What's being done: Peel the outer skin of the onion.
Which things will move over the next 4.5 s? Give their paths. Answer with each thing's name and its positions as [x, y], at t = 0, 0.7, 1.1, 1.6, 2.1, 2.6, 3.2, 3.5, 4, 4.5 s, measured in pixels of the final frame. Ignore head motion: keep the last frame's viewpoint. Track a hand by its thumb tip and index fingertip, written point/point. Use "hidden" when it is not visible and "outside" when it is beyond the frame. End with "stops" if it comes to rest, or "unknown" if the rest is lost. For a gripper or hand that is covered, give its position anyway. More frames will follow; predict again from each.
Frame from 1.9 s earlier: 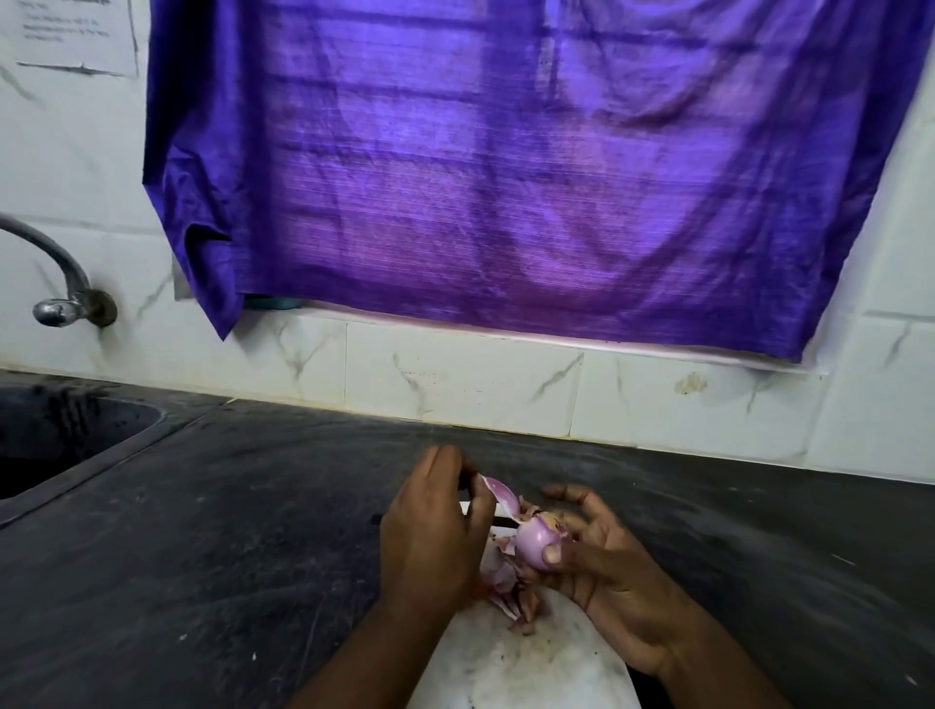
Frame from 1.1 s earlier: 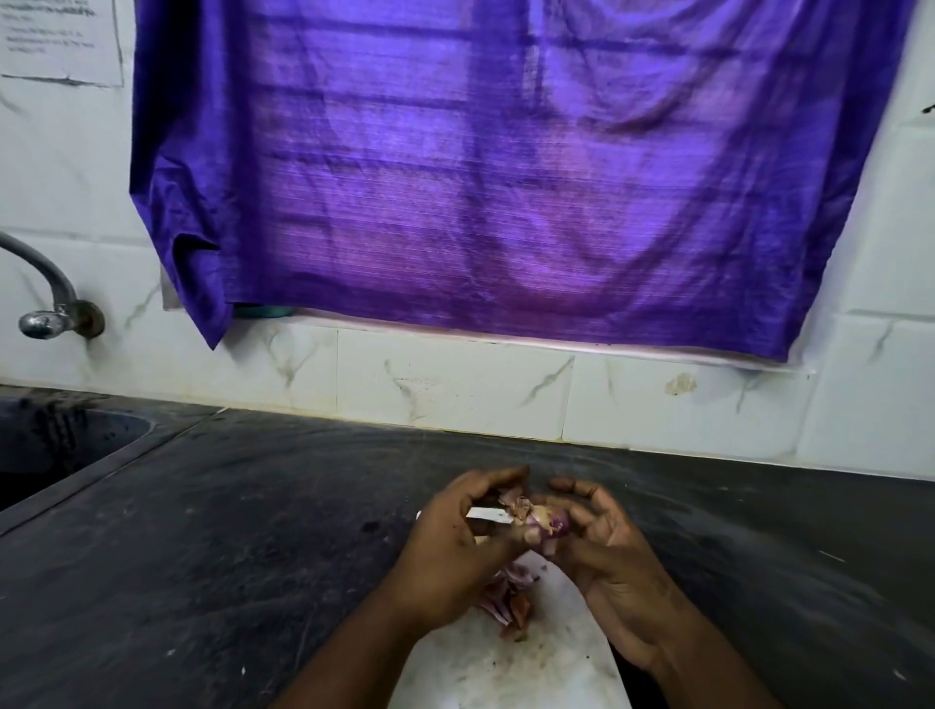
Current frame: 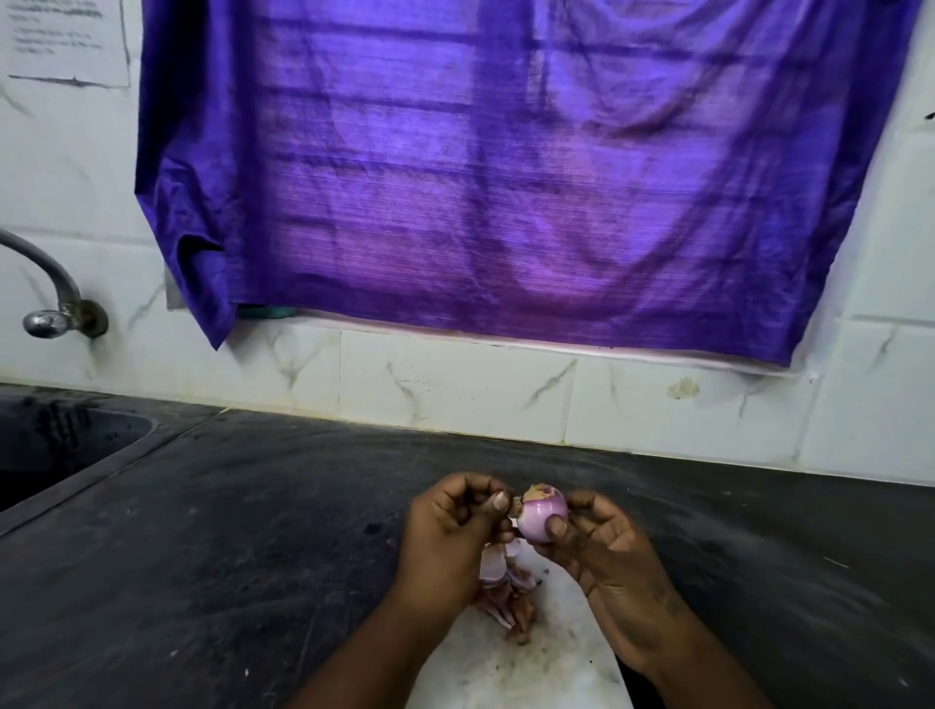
small red onion: [542, 513] [538, 522] [540, 531] [536, 537] [542, 527] [536, 542] [525, 532] [524, 527] [539, 520] [534, 524]
left hand: [499, 503]/[507, 500] [517, 525]/[511, 513] [526, 543]/[512, 526] [520, 545]/[513, 532] [522, 530]/[519, 516] [521, 540]/[510, 563] [512, 531]/[518, 552] [506, 524]/[500, 551] [516, 525]/[513, 536] [502, 517]/[503, 521]
right hand: [546, 545]/[539, 500] [540, 560]/[537, 520] [543, 563]/[523, 514] [535, 548]/[526, 512] [540, 549]/[537, 509] [540, 549]/[526, 512] [520, 542]/[510, 510] [519, 540]/[512, 505] [542, 525]/[531, 501] [530, 539]/[528, 506]

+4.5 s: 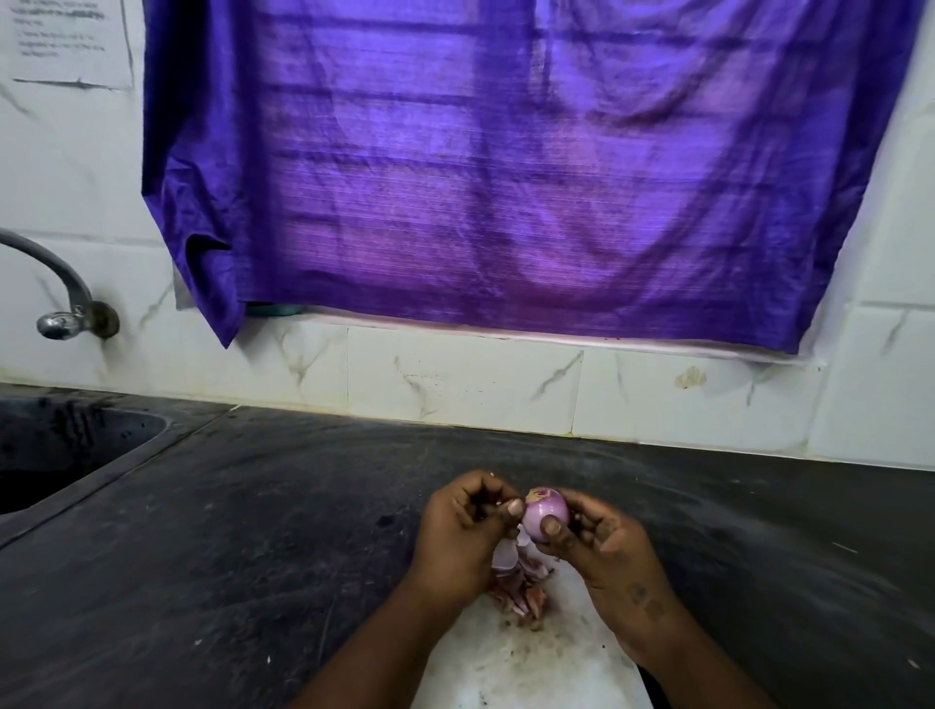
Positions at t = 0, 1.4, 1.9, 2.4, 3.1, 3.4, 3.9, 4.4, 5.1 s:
small red onion: [545, 513] [538, 523] [542, 523] [554, 503] [561, 501] [558, 505] [556, 507] stops
left hand: [513, 507]/[514, 511] [512, 493]/[519, 498] [514, 494]/[520, 509] [530, 508]/[532, 497] [505, 508]/[509, 521] [471, 526]/[503, 510] [483, 538]/[509, 527] [484, 551]/[519, 535] [526, 515]/[539, 494]
right hand: [541, 528]/[539, 496] [527, 559]/[538, 501] [532, 556]/[542, 501] [551, 528]/[554, 487] [561, 523]/[562, 485] [557, 532]/[561, 491] [555, 532]/[559, 491] [552, 531]/[556, 490] [550, 522]/[549, 487]

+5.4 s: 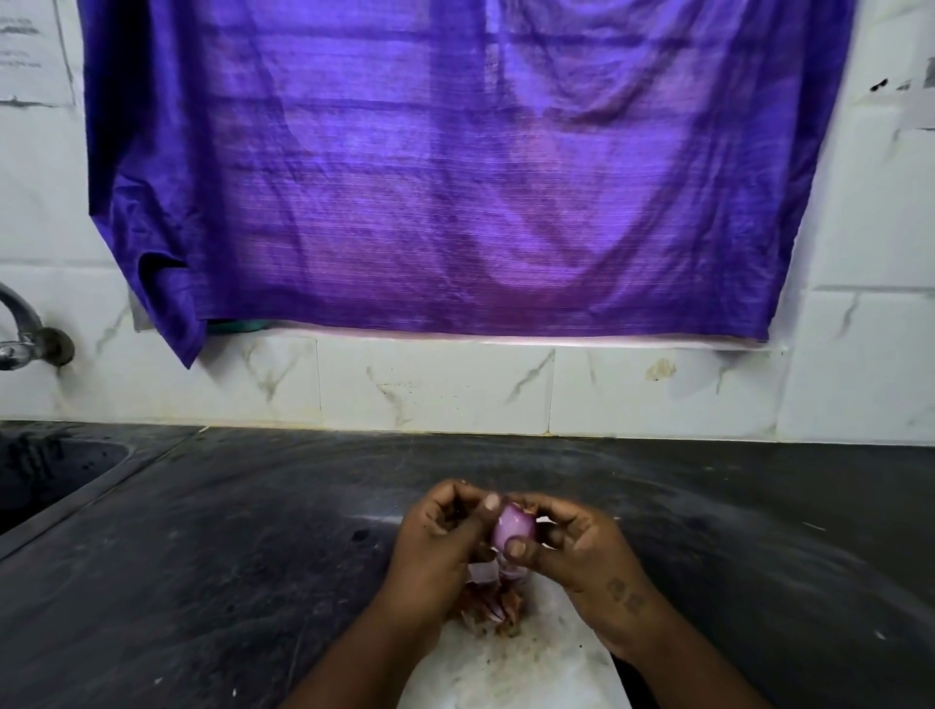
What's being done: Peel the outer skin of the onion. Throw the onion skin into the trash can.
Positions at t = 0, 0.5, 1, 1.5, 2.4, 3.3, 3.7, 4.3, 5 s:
small red onion: [514, 529] [503, 525] [520, 524] [514, 529] [516, 508] [512, 521] [503, 542] [198, 598] outside
pile of onion skins: [492, 598] [492, 598] [492, 598] [492, 598] [492, 598] [494, 606] [494, 582] outside outside
left hand: [499, 503]/[496, 511] [459, 480]/[488, 484] [497, 513]/[492, 467] [481, 504]/[493, 470] [439, 474]/[457, 469] [454, 508]/[490, 532] [452, 527]/[504, 542] outside/[18, 612] outside
right hand: [503, 550]/[505, 500] [502, 561]/[510, 502] [503, 546]/[515, 492] [507, 539]/[505, 504] [523, 509]/[510, 488] [521, 497]/[501, 521] [518, 513]/[461, 543] [239, 569]/[104, 590] outside

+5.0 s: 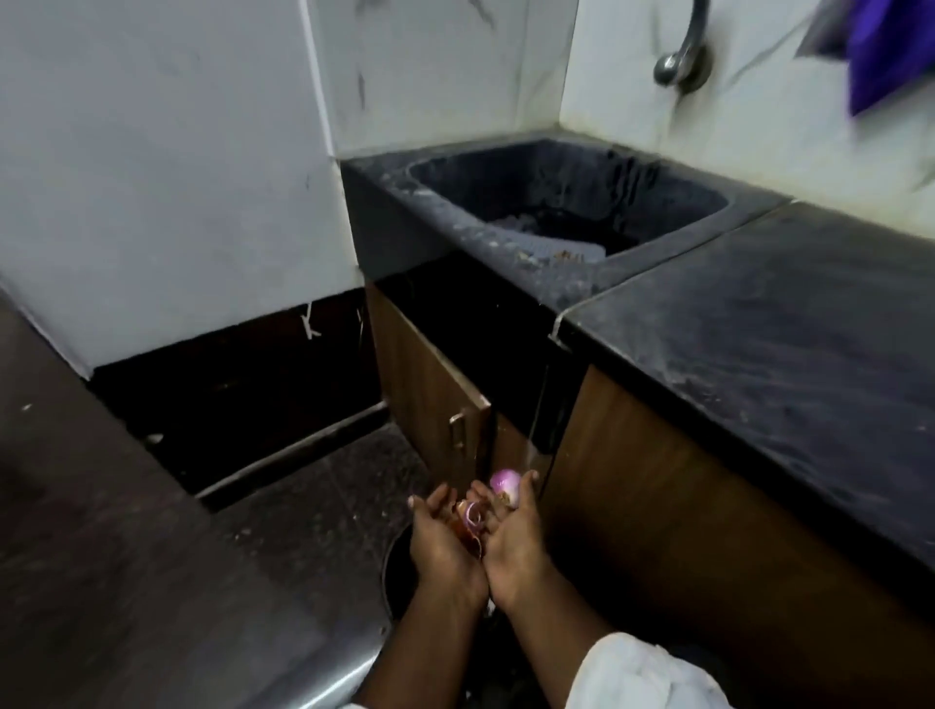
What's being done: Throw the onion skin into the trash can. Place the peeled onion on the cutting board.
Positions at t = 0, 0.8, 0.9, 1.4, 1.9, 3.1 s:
small red onion: [505, 485] [459, 490] [449, 506] [499, 482] [659, 510] outside
pile of onion skins: [469, 523] [456, 569] [456, 569] [456, 569] hidden hidden
left hand: [417, 496]/[455, 485] [380, 509]/[430, 502] [389, 502]/[441, 499] [366, 493]/[429, 486] [637, 408]/[679, 416] outside
right hand: [525, 469]/[470, 484] [473, 471]/[441, 490] [463, 482]/[440, 502] [521, 467]/[472, 485] [668, 508]/[669, 491] outside

